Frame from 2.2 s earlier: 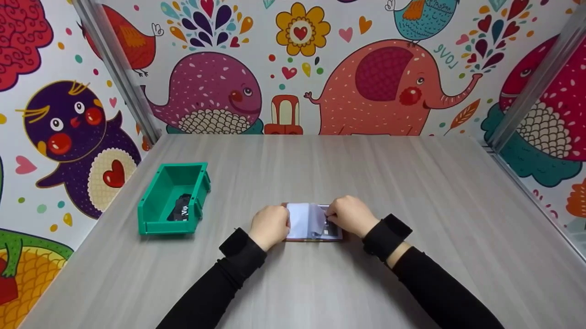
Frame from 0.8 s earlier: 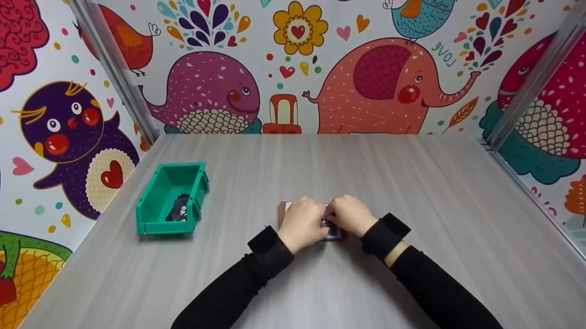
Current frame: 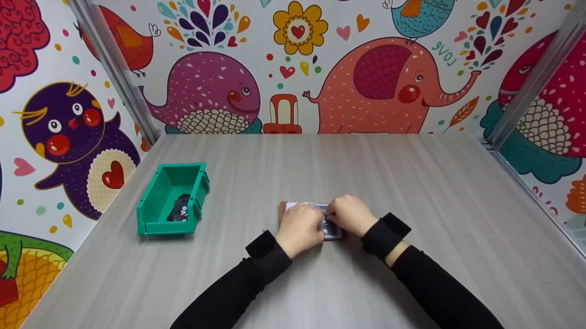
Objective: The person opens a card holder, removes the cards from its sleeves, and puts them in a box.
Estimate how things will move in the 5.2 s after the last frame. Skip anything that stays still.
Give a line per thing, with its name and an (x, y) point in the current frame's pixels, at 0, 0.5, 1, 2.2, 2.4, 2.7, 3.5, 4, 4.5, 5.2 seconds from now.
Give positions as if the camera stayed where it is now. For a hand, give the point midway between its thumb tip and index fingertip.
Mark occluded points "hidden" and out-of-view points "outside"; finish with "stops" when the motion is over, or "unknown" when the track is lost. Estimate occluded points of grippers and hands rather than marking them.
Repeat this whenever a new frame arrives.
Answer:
left hand: (315, 235) (312, 233) (307, 229) (286, 228) (283, 229) (281, 231) (279, 233) (279, 235) (281, 232) (282, 231)

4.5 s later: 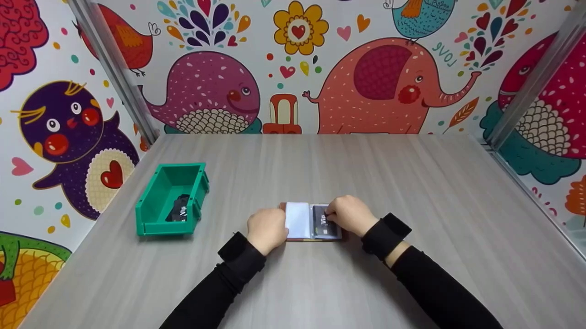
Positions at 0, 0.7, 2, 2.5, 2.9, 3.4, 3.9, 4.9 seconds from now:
left hand: (281, 232) (282, 231) (281, 232) (281, 232) (281, 232) (282, 231) (296, 224) (309, 229)
right hand: (328, 223) (328, 222) (337, 213) (336, 217) stops

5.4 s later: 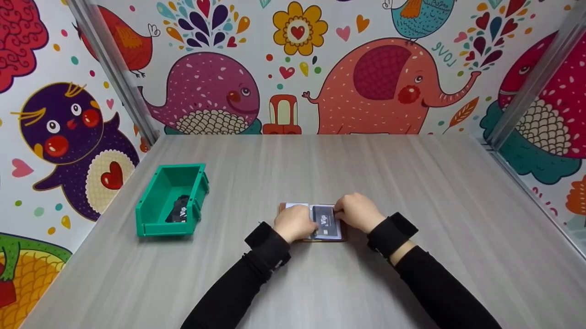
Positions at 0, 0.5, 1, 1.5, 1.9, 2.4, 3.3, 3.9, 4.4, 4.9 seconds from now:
black VIP card: (324, 220) (324, 220) (324, 221) (324, 220) (324, 220) (317, 220) (306, 218) (299, 211) (289, 198) (264, 185)
left hand: (311, 229) (313, 228) (312, 228) (312, 229) (311, 228) (303, 229) (290, 224) (282, 220) (270, 208) (248, 196)

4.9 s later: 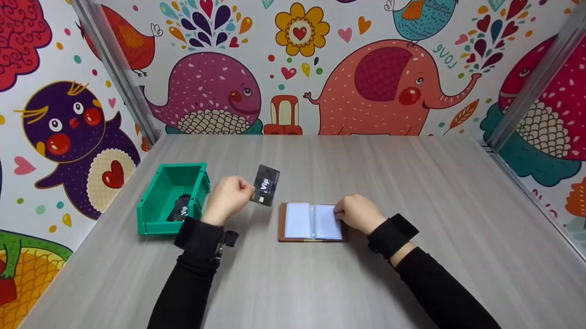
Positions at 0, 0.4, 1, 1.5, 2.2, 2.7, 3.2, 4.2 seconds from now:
black VIP card: (266, 185) (246, 178) (211, 172) (181, 173) (172, 189) (178, 198) (182, 209) (182, 209)
left hand: (249, 196) (229, 189) (195, 185) (165, 189) (159, 204) (164, 209) (162, 208) (188, 190)

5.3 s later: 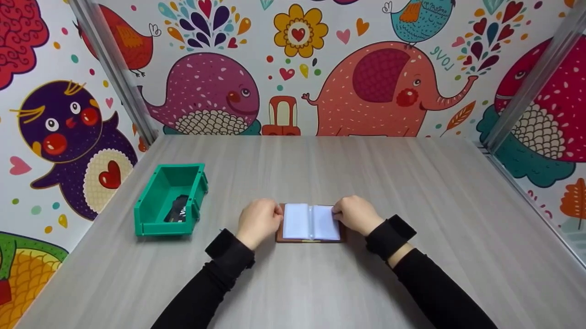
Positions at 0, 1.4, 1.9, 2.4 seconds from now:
left hand: (279, 220) (283, 231) (283, 231) unknown

